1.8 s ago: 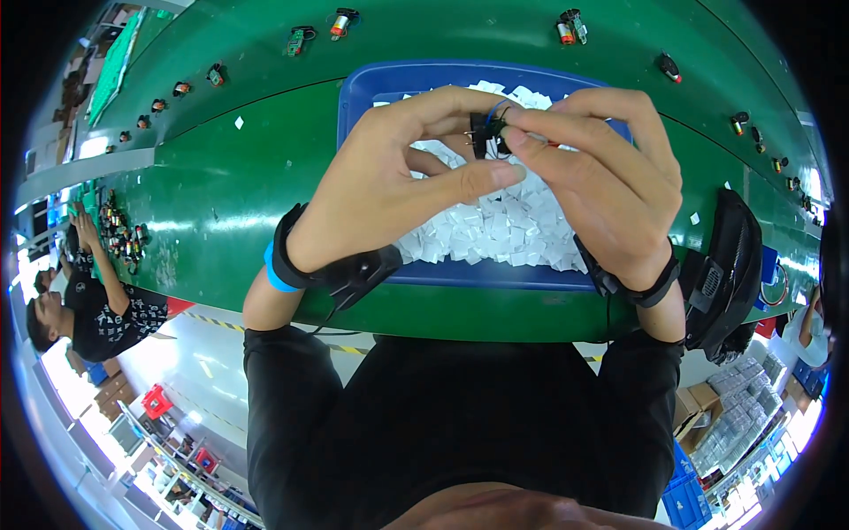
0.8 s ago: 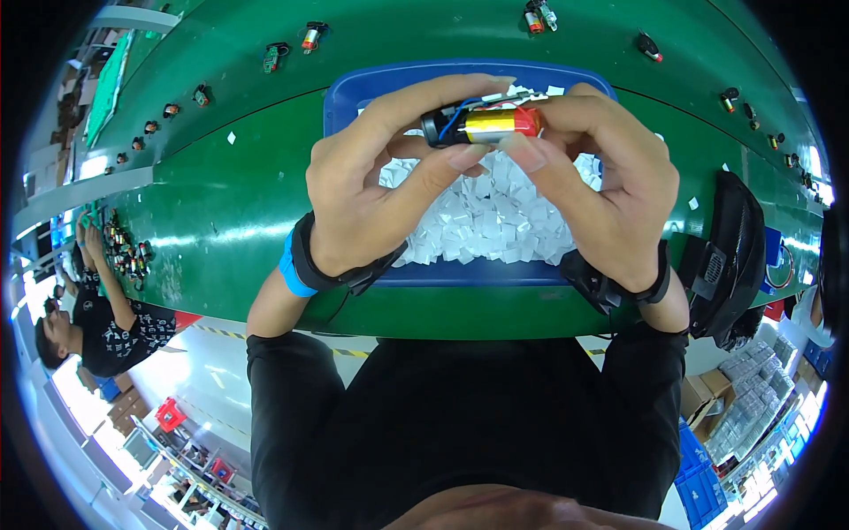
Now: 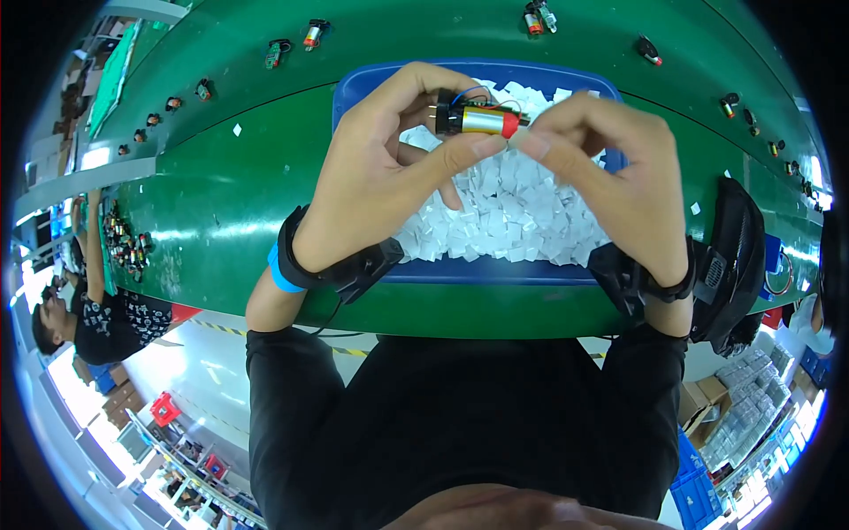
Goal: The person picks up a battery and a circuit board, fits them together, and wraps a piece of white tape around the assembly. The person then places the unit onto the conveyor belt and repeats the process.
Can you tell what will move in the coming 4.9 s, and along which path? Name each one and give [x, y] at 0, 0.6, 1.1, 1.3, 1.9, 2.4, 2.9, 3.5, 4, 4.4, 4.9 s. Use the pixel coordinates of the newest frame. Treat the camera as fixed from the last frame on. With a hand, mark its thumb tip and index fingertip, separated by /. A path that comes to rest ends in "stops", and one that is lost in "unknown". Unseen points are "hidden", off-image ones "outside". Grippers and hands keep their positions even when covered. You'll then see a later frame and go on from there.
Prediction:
battery and circuit board unit: [478, 119] [475, 95] [424, 56] [404, 43] [352, 14] stops
battery and circuit board unit: [539, 17] [539, 17] [539, 17] [530, 18] [512, 105] [469, 107] [478, 104] [500, 169] [513, 188] [506, 147] [497, 133]
left hand: [494, 139]/[487, 100] [482, 107]/[470, 86] outside [529, 8]/outside [473, 143]/[479, 97] [470, 141]/[460, 114] [463, 145]/[455, 96] [460, 169]/[476, 111] [475, 193]/[501, 136] [481, 186]/[480, 125] [481, 166]/[468, 107]
right hand: [531, 150]/[531, 139] [510, 118]/[528, 112] [506, 148]/[538, 150] [516, 134]/[541, 124] [517, 135]/[525, 125] [522, 139]/[520, 131] [547, 115]/[548, 93] [520, 154]/[512, 142] [523, 161]/[526, 156] [531, 153]/[536, 124] [527, 161]/[525, 130]

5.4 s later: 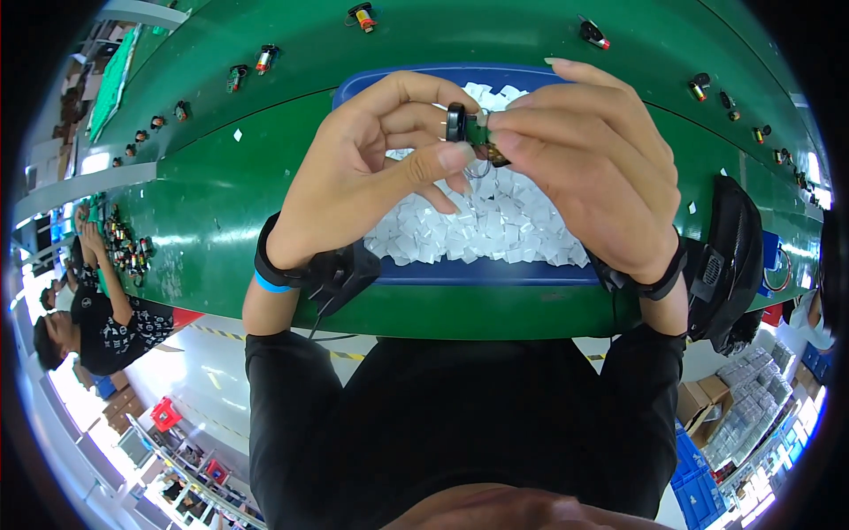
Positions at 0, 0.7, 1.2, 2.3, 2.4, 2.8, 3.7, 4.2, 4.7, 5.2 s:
battery and circuit board unit: [478, 132] [453, 139] [451, 120] [461, 107] [446, 43] [436, 34] [412, 15] stops
battery and circuit board unit: [594, 36] [594, 36] [594, 36] [594, 36] [594, 36] [594, 36] [474, 81] [469, 108] [473, 130] [509, 129]
left hand: [464, 155]/[465, 108] [462, 170]/[479, 117] [461, 147]/[458, 92] [465, 111]/[464, 75] [456, 53]/[452, 39] [513, 13]/outside [482, 112]/[475, 92] [466, 154]/[456, 107] [469, 149]/[465, 110] [479, 161]/[474, 131]
right hand: [519, 157]/[512, 140] [512, 163]/[498, 143] [517, 152]/[527, 107] [491, 151]/[486, 140] [482, 168]/[483, 155] [481, 200]/[507, 196] [500, 122]/[511, 83] [507, 138]/[510, 115] [511, 140]/[484, 84] [518, 136]/[517, 107]

